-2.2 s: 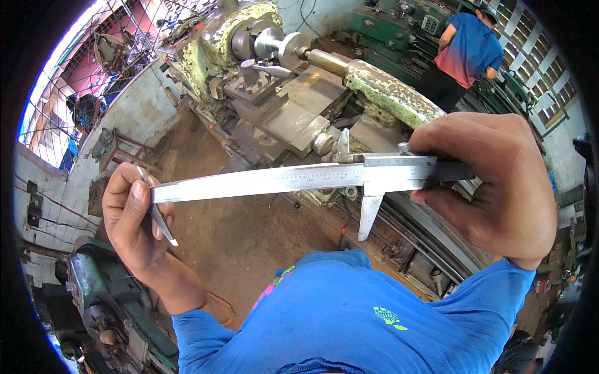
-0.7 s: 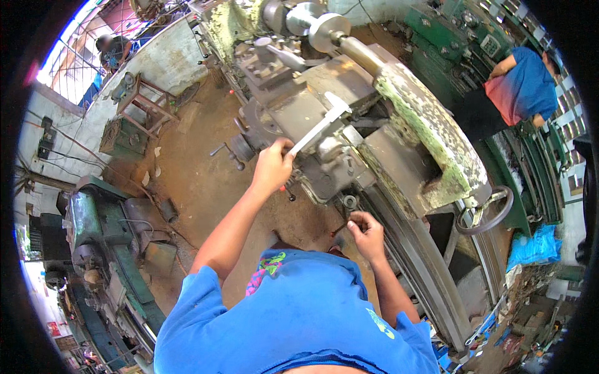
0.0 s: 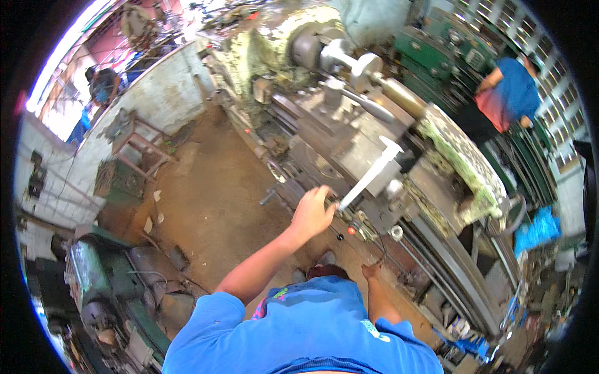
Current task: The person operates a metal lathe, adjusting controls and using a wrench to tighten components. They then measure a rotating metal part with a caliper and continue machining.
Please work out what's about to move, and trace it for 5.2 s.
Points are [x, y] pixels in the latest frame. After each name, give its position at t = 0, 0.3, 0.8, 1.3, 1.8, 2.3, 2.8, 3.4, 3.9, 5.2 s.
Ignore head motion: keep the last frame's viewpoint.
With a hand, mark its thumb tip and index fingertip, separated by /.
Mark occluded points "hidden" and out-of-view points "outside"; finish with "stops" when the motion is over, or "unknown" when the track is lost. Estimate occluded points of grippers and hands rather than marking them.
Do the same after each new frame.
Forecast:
lathe carriage handwheel: [277, 172] [277, 172] [277, 172] [277, 172] [288, 194] [285, 194] [287, 212] [287, 191] [288, 199] [288, 197]
cross-slide crank with dial: [291, 194] [291, 194] [291, 194] [291, 194] [294, 193] [296, 206] [298, 225] [299, 218] [301, 223] [299, 216]
left hand: [334, 204]/[327, 194] [265, 208]/[260, 206] [245, 171]/[241, 171] [256, 174]/[255, 174] [289, 205]/[287, 206] [297, 222]/[300, 224] [287, 213]/[286, 208] [272, 174]/[278, 181] [279, 180]/[278, 183] [279, 177]/[276, 181]
right hand: [362, 264]/[382, 259] [366, 268]/[384, 264] [365, 267]/[378, 265] [317, 252]/[322, 252] [271, 211]/[312, 226] [279, 234]/[294, 228] [288, 242]/[290, 238] [279, 228]/[277, 228] [273, 226]/[274, 231] [291, 242]/[288, 241]

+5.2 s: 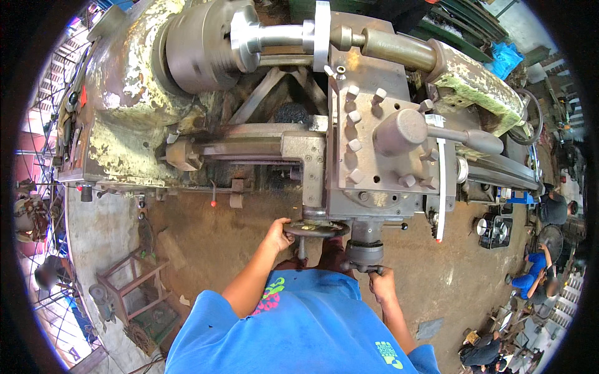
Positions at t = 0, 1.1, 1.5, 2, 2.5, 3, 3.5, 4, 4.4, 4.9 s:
cross-slide crank with dial: [364, 254] [365, 250] [363, 247] [364, 247] [363, 246] [363, 246] [363, 245] [364, 244] [359, 247] [353, 246]
right hand: [369, 272]/[366, 274] [364, 266]/[369, 244] [357, 251]/[377, 233] [363, 255]/[368, 235] [354, 254]/[387, 227] [351, 253]/[391, 227] [352, 253]/[390, 228] [354, 254]/[386, 228] [372, 245]/[379, 225] [401, 219]/[393, 226]

